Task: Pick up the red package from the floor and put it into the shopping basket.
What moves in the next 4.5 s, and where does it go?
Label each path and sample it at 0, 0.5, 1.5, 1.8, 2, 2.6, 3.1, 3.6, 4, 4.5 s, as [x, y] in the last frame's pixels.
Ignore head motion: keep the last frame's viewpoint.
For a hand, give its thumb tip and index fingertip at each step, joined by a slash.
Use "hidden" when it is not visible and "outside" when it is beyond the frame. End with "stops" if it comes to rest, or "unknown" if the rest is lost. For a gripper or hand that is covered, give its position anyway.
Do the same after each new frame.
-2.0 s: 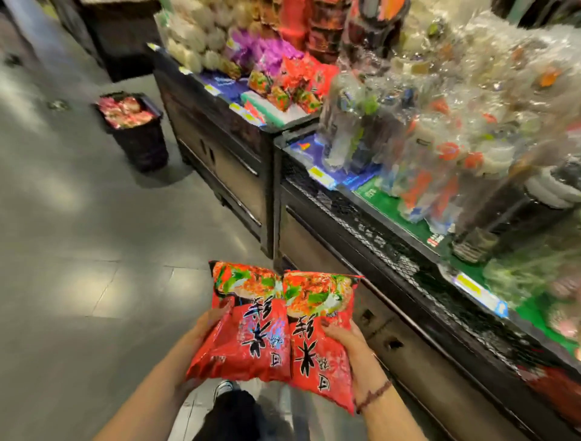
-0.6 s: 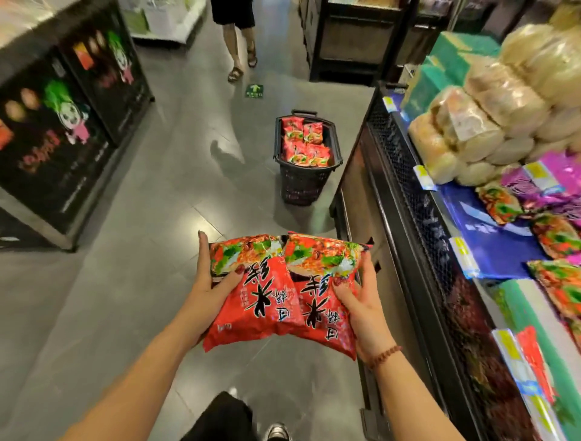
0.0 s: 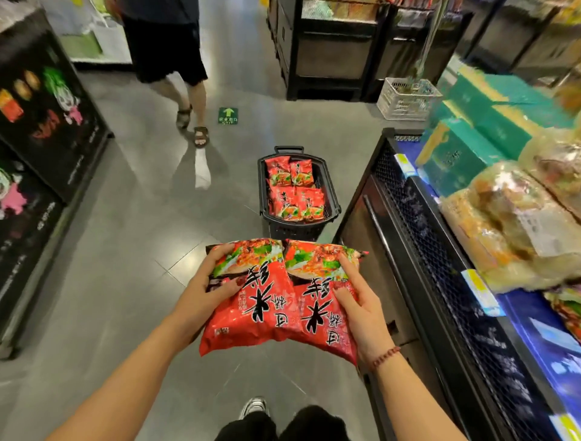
red noodle packet: [249, 295] [283, 170] [273, 125] [277, 155] [280, 171] [280, 178] [283, 175] [283, 175] hidden hidden
red noodle packet: [323, 297] [327, 176] [305, 130] [304, 153] [303, 166] [304, 178] [306, 165] [306, 165] hidden hidden
left hand: [246, 279]/[240, 245] [286, 161]/[272, 152] [273, 125]/[269, 117] [275, 155]/[271, 145] [279, 172]/[275, 163] [289, 185]/[287, 171] [288, 171]/[290, 163] [317, 133]/[327, 135] [342, 172]/[364, 180] [308, 377]/[350, 411]
right hand: [330, 285]/[336, 257] [327, 178]/[335, 154] [307, 133]/[311, 121] [306, 158]/[308, 143] [304, 171]/[306, 156] [297, 186]/[298, 171] [305, 170]/[310, 161] [326, 154]/[346, 152] [344, 193]/[370, 205] outside

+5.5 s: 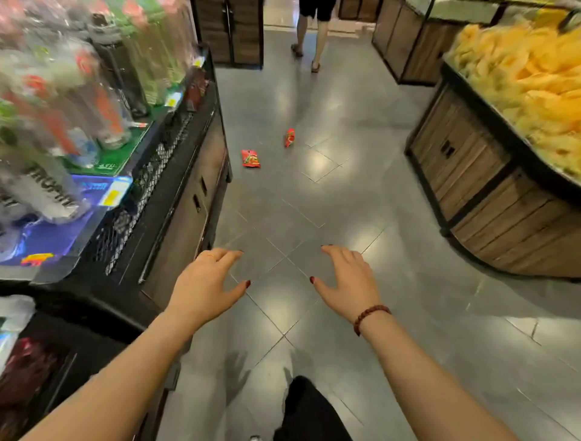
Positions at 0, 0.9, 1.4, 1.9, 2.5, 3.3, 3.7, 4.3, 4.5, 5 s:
red noodle packet: [251, 158] [251, 158] [251, 158] [251, 158] [251, 158] [250, 157] [251, 161] [251, 103] [247, 67] [266, 33]
red noodle packet: [290, 137] [290, 137] [290, 137] [290, 137] [290, 137] [288, 137] [286, 141] [268, 99] [259, 63] [264, 28]
left hand: [247, 284]/[239, 255] [269, 110]/[264, 100] [268, 72]/[261, 72] [266, 63]/[258, 60] [259, 83]/[252, 85] [257, 155]/[247, 151] [255, 158]/[247, 154] [256, 99]/[246, 98] [252, 61]/[240, 60] [270, 25]/[250, 20]
right hand: [312, 274]/[321, 246] [301, 106]/[305, 96] [296, 74]/[299, 68] [295, 59]/[295, 56] [290, 71]/[290, 71] [284, 135]/[285, 131] [284, 140]/[283, 134] [271, 97]/[265, 89] [265, 62]/[257, 50] [272, 23]/[264, 17]

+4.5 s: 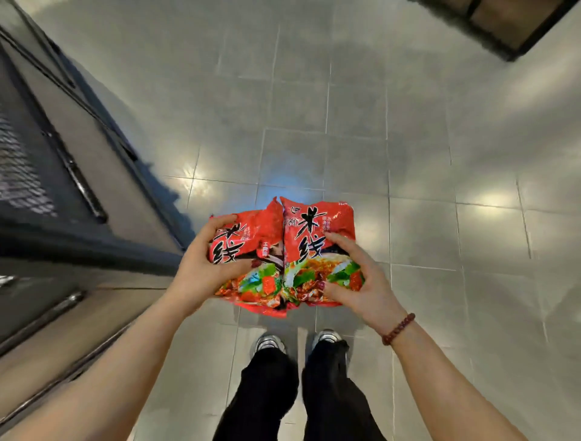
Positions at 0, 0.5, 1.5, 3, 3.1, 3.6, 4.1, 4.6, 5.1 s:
red noodle packet: [249, 259] outside hidden hidden hidden hidden hidden hidden hidden
red noodle packet: [320, 252] outside hidden hidden hidden hidden hidden hidden hidden
left hand: [258, 271]/[243, 221] outside unknown
right hand: [317, 288]/[323, 240] outside/[232, 413] unknown

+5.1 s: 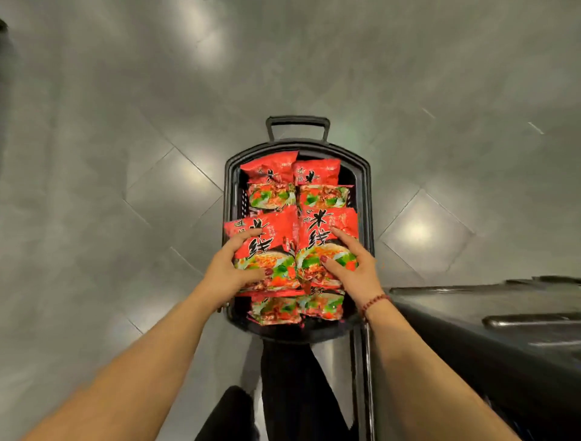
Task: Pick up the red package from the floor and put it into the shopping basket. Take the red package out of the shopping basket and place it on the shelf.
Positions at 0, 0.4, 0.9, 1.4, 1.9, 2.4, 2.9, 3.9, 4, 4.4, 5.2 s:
red noodle packet: [263, 252] [274, 242] stops
red noodle packet: [328, 248] [324, 237] stops
left hand: [268, 273]/[265, 230] [280, 255]/[276, 223] [290, 256]/[287, 225] [227, 244]/[223, 208] outside outside outside [396, 63]/[445, 116] [408, 72]/[450, 130] [420, 173]/[445, 211] [351, 233]/[375, 254]
right hand: [322, 260]/[328, 227] [319, 251]/[324, 228] [317, 249]/[325, 228] [288, 239]/[299, 211] [5, 213]/[74, 170] [41, 53]/[93, 16] outside [282, 123]/[294, 181] [272, 145]/[281, 202] [252, 187]/[242, 225] [239, 236]/[219, 262]

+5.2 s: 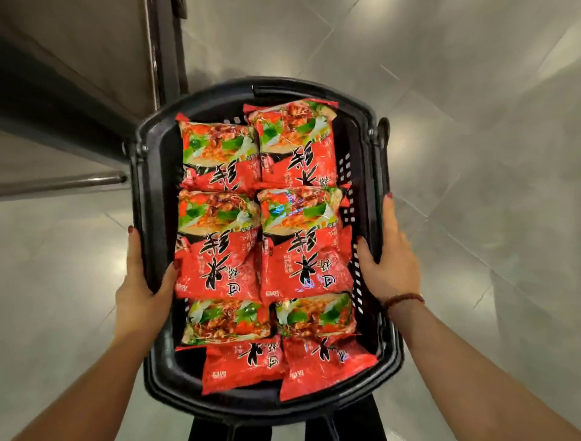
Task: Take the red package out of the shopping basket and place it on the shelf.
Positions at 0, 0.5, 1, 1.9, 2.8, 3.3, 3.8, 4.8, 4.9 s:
black shopping basket: [266, 250] [276, 251] [352, 154] outside outside outside stops
left hand: [178, 262]/[132, 229] [181, 258]/[138, 222] [223, 131]/[164, 62] outside outside outside unknown
right hand: [361, 238]/[392, 193] [373, 235]/[399, 190] [507, 115]/outside outside outside outside unknown

